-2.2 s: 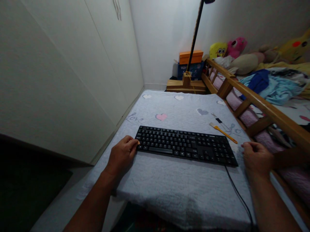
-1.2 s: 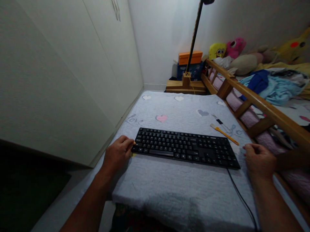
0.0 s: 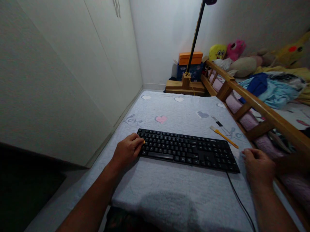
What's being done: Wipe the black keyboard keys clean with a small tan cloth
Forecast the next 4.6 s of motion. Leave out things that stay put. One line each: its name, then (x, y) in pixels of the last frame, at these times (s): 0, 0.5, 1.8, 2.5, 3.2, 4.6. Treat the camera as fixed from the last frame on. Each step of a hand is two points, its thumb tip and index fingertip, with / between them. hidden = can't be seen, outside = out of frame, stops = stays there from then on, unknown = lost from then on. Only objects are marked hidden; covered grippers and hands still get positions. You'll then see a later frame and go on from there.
left hand: (142, 143)/(144, 144) (139, 142)/(141, 141) (139, 143)/(141, 141) (138, 142)/(140, 140) (140, 144)/(142, 141) (137, 142)/(138, 141)

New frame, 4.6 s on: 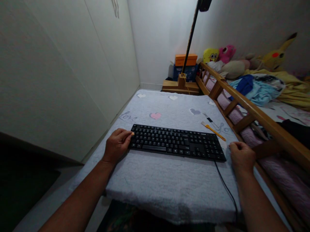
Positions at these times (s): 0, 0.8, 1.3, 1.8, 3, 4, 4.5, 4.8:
small tan cloth: (133, 133) (133, 133) (132, 129) (133, 125) (128, 123) (133, 131) (136, 133) (136, 133)
left hand: (131, 135)/(133, 134) (132, 135)/(133, 134) (131, 130)/(132, 130) (131, 126)/(132, 126) (128, 124)/(128, 124) (132, 132)/(133, 133) (135, 134)/(137, 134) (136, 134)/(137, 134)
right hand: (232, 145)/(231, 145) (232, 143)/(231, 143) (229, 139)/(228, 140) (230, 140)/(229, 140) (230, 140)/(229, 140) (229, 139)/(228, 140) (228, 140)/(227, 140) (227, 140)/(226, 141)

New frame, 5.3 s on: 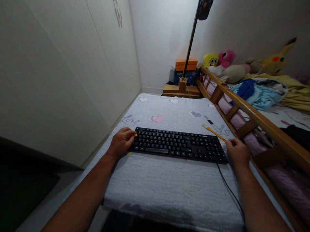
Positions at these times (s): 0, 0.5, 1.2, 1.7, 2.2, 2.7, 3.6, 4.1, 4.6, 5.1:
small tan cloth: (136, 135) (136, 135) (136, 134) (136, 133) (136, 132) (136, 129) (136, 128) (137, 127) (156, 135) (160, 137)
left hand: (135, 135)/(136, 137) (135, 135)/(136, 136) (136, 135)/(136, 136) (136, 134)/(137, 135) (135, 133)/(136, 133) (135, 131)/(136, 131) (134, 130)/(136, 130) (136, 129)/(137, 129) (154, 136)/(156, 136) (157, 138)/(159, 138)

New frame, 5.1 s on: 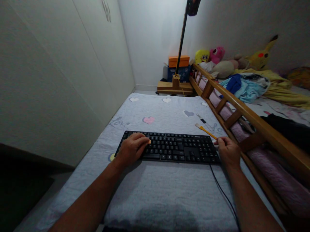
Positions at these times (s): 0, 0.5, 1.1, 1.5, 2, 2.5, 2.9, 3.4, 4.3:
small tan cloth: (150, 142) (142, 143) (136, 141) (139, 141) (146, 145) (135, 143) (132, 138) (147, 145) (136, 145)
left hand: (147, 143)/(150, 142) (139, 144)/(142, 146) (135, 141)/(136, 142) (136, 142)/(140, 142) (143, 145)/(147, 146) (133, 144)/(136, 145) (130, 140)/(132, 140) (146, 146)/(148, 147) (132, 147)/(136, 148)
right hand: (219, 139)/(216, 142) (216, 140)/(214, 141) (214, 140)/(210, 138) stops

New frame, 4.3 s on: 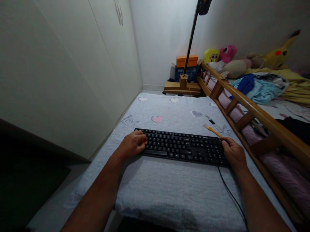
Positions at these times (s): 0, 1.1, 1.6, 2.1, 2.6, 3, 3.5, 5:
small tan cloth: (146, 142) (139, 139) (132, 136) (160, 139) (151, 139) (146, 141) (143, 138) (131, 136)
left hand: (143, 144)/(146, 144) (136, 141)/(139, 142) (131, 136)/(131, 137) (156, 141)/(160, 142) (148, 139)/(151, 141) (145, 140)/(147, 143) (142, 137)/(143, 139) (130, 137)/(131, 139)

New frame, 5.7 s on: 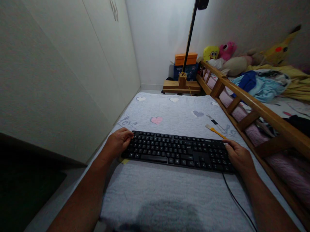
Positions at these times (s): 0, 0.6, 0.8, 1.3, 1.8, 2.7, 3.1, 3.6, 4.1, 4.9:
small tan cloth: (133, 136) (128, 136) (135, 134) (137, 135) (133, 136) (155, 139) (148, 139) (141, 137) (137, 137) (130, 135)
left hand: (130, 138)/(133, 139) (127, 137)/(129, 137) (133, 136)/(135, 137) (136, 135)/(137, 136) (131, 137)/(134, 138) (153, 139)/(156, 142) (145, 139)/(147, 141) (139, 138)/(141, 140) (136, 139)/(138, 140) (128, 137)/(129, 138)

